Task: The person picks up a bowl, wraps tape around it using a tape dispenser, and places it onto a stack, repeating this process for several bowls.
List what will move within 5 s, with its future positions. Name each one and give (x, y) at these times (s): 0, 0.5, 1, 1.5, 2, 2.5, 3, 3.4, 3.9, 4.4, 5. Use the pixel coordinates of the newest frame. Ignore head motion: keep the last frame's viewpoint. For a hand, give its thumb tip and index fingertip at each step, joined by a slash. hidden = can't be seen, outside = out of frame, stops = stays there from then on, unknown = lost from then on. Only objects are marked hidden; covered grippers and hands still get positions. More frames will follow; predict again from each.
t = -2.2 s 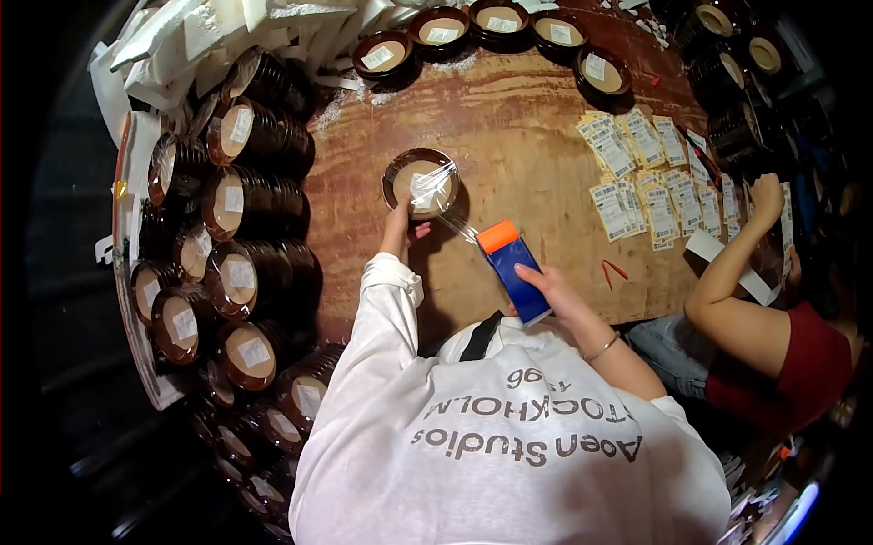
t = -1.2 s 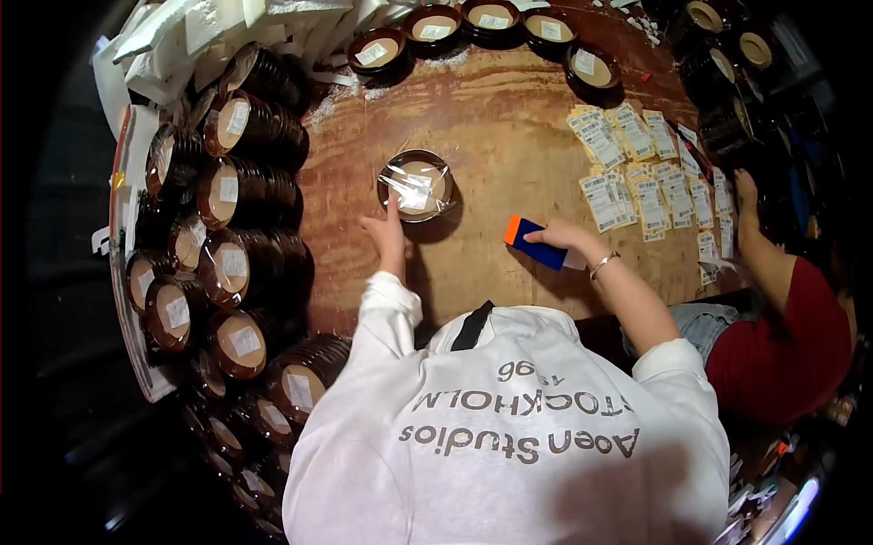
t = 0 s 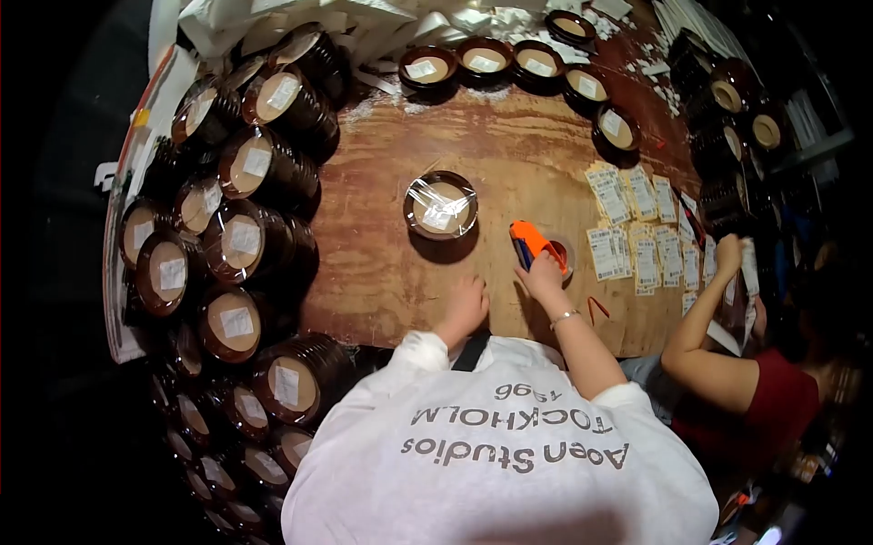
brown bowl bundle with white label: (441, 206) (441, 206) (431, 207) (355, 244) (242, 396) (238, 477) (266, 505) (293, 541) (305, 544) outside (301, 543)
left hand: (485, 294)/(482, 285) (465, 334)/(462, 325) (442, 353)/(435, 345) (306, 307)/(317, 271) (206, 437)/(198, 397) (243, 535)/(230, 517) (274, 540)/(272, 518) outside outside outside outside
right hand: (519, 265)/(541, 259) (459, 193)/(464, 194) (452, 198)/(451, 191) (394, 257)/(386, 240) (264, 411)/(246, 369) (248, 475)/(237, 458) (266, 518)/(257, 504) (272, 544)/(261, 529) (262, 526)/(256, 512) (260, 515)/(256, 503) (263, 502)/(261, 488)

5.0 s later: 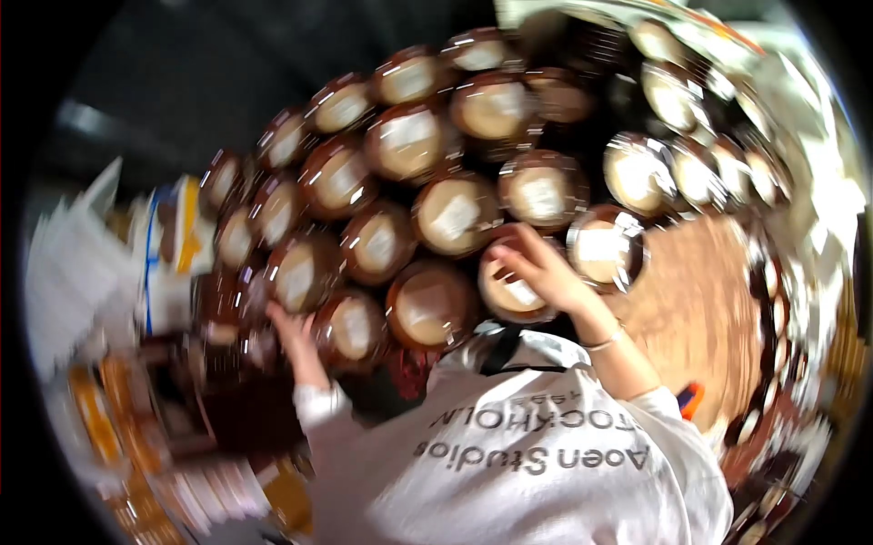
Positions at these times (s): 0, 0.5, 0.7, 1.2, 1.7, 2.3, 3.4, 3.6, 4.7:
brown bowl bundle with white label: (771, 277) (771, 277) (771, 277) (771, 280) (771, 289) (666, 354) (663, 356) (663, 356) (671, 359)
left hand: (264, 307)/(276, 298) (377, 225)/(302, 210) (680, 301)/(682, 244) (676, 350)/(673, 324) (683, 341)/(682, 319) (671, 326)/(659, 320) (666, 319)/(662, 330) (666, 321)/(666, 329) (685, 339)/(679, 334)
right hand: (499, 252)/(496, 237) (711, 299)/(694, 293) (737, 325)/(721, 317) (771, 289)/(757, 287) (767, 301)/(763, 300) (664, 370)/(661, 368) (665, 374)/(653, 389) (670, 372)/(660, 385) (674, 405)/(683, 414)

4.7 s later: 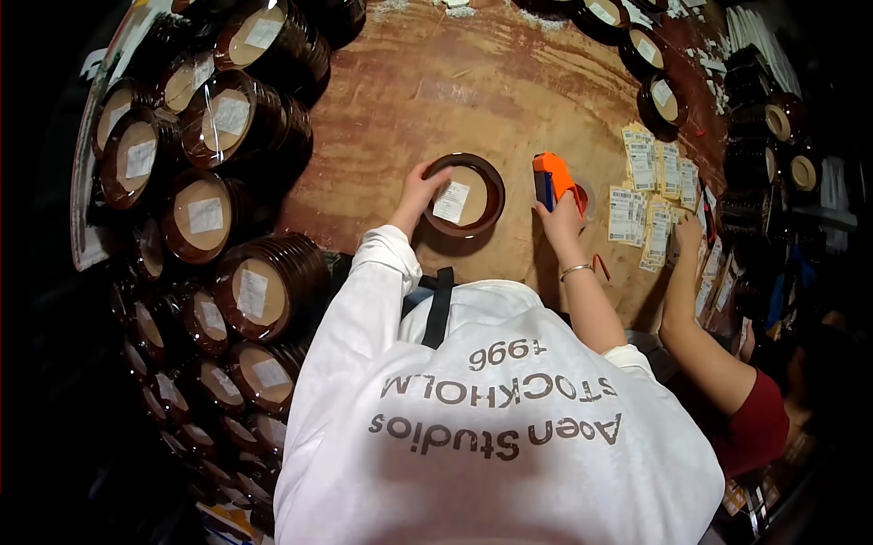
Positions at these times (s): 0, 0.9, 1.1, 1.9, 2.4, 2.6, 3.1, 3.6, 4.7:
brown bowl bundle with white label: (462, 195) (448, 166) (444, 158) stops
blue and orange tape dispenser: (558, 189) (562, 177) (557, 181) (526, 130) (537, 204) (528, 218) (481, 271) (536, 223) (515, 152)
left hand: (445, 166)/(441, 164) (433, 178)/(429, 174) (430, 169)/(428, 169) (414, 137)/(407, 130) (509, 143)/(516, 122) (517, 172)/(523, 161) (440, 226)/(440, 229) (280, 123)/(284, 133) (414, 148)/(405, 155)
right hand: (539, 205)/(561, 197) (556, 186)/(548, 182) (551, 192)/(544, 188) (511, 147)/(529, 141) (525, 245)/(529, 201) (523, 263)/(525, 211) (492, 304)/(484, 271) (556, 257)/(544, 232) (501, 149)/(531, 138)

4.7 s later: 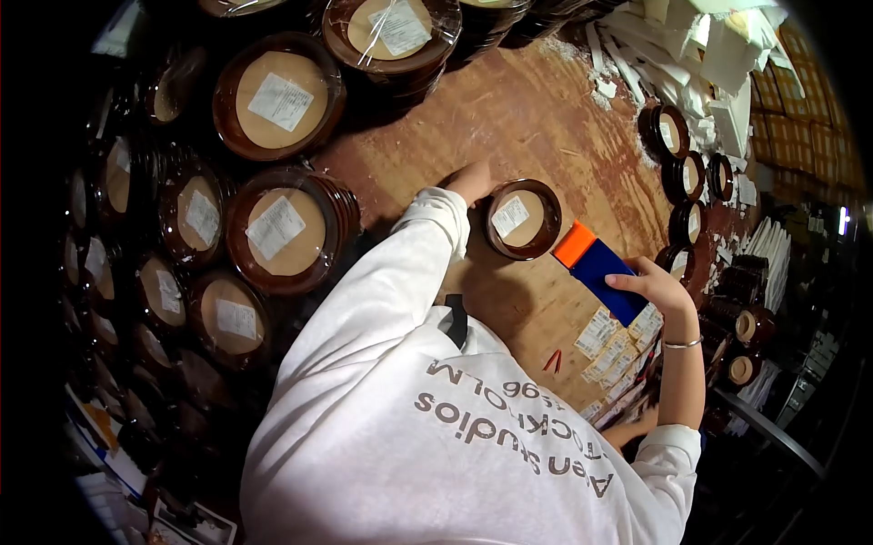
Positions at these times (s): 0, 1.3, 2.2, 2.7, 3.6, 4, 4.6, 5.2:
brown bowl bundle with white label: (522, 218) (527, 221) (525, 222) (523, 220) (502, 194) (496, 178) (510, 204) (530, 219)
blue and orange tape dispenser: (600, 272) (591, 305) (567, 274) (574, 275) (600, 339) (629, 333) (624, 312) (612, 313)
left hand: (500, 188)/(484, 185) (516, 263)/(553, 226) (532, 260)/(562, 249) (526, 261)/(555, 247) (514, 237)/(519, 215) (545, 159)/(521, 155) (530, 157)/(507, 164) (534, 183)/(516, 161)
right hand: (610, 277)/(616, 271) (593, 308)/(586, 310) (562, 271)/(570, 263) (562, 267)/(566, 256) (612, 339)/(593, 340) (637, 350)/(617, 330) (633, 332)/(610, 310) (622, 333)/(600, 309)

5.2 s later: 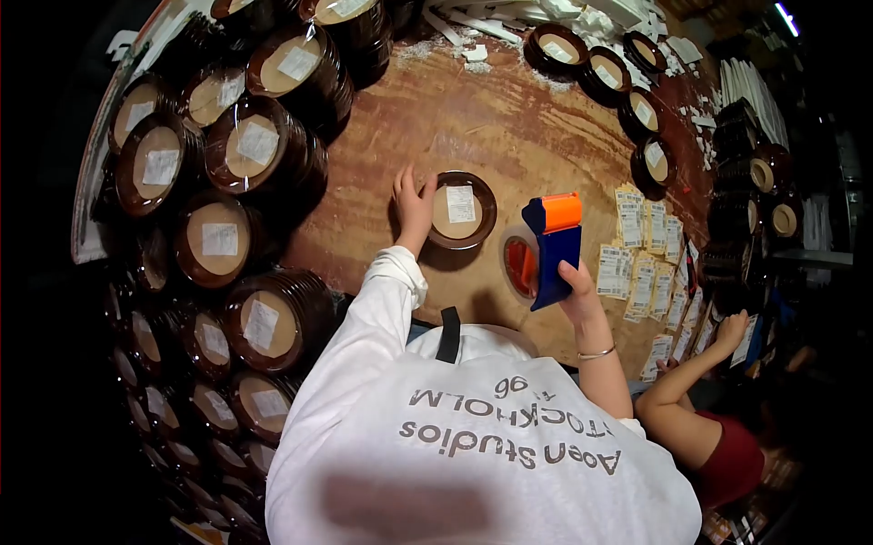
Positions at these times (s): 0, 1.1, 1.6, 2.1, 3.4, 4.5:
blue and orange tape dispenser: (548, 249) (526, 222) (522, 226) (505, 248) (567, 219) (566, 231)
left hand: (436, 179)/(419, 171) (462, 246)/(419, 207) (478, 245)/(419, 230) (400, 206)/(408, 194) (371, 178)/(375, 187) (421, 189)/(416, 189)
right hand: (565, 263)/(541, 252) (515, 233)/(520, 225) (514, 233)/(518, 224) (509, 276)/(503, 248) (574, 241)/(577, 227) (572, 233)/(582, 228)

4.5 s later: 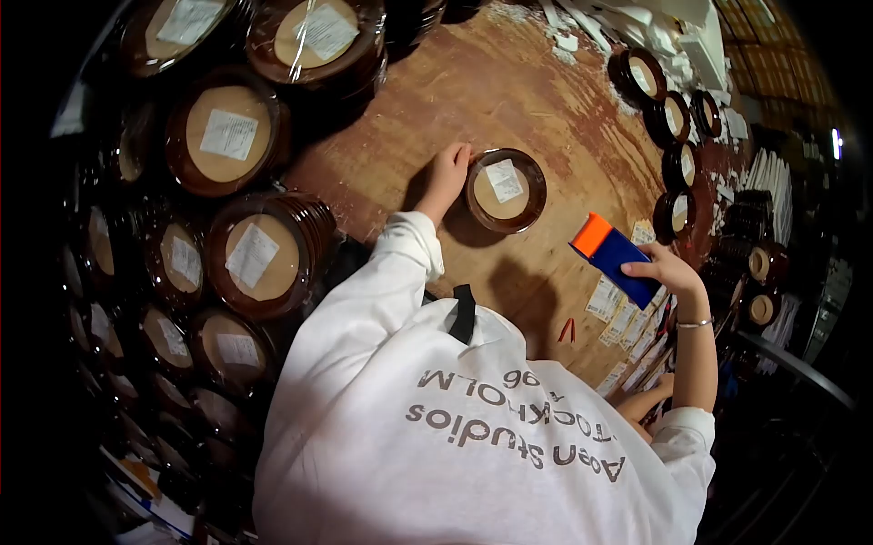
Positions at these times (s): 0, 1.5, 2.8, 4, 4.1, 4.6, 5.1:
brown bowl bundle with white label: (505, 189) (538, 166) (525, 105) (489, 152) (488, 152) (486, 149) (496, 154)
blue and orange tape dispenser: (615, 259) (584, 219) (540, 183) (563, 294) (561, 295) (533, 294) (546, 279)
left hand: (478, 154)/(468, 151) (528, 178)/(522, 158) (481, 104)/(506, 63) (465, 136)/(439, 132) (468, 137)/(445, 134) (457, 136)/(437, 128) (483, 218)/(504, 201)
right hand: (626, 266)/(626, 260) (598, 216)/(578, 222) (561, 165)/(540, 170) (567, 297)/(546, 301) (566, 299)/(545, 305) (533, 284)/(527, 299) (538, 281)/(544, 274)

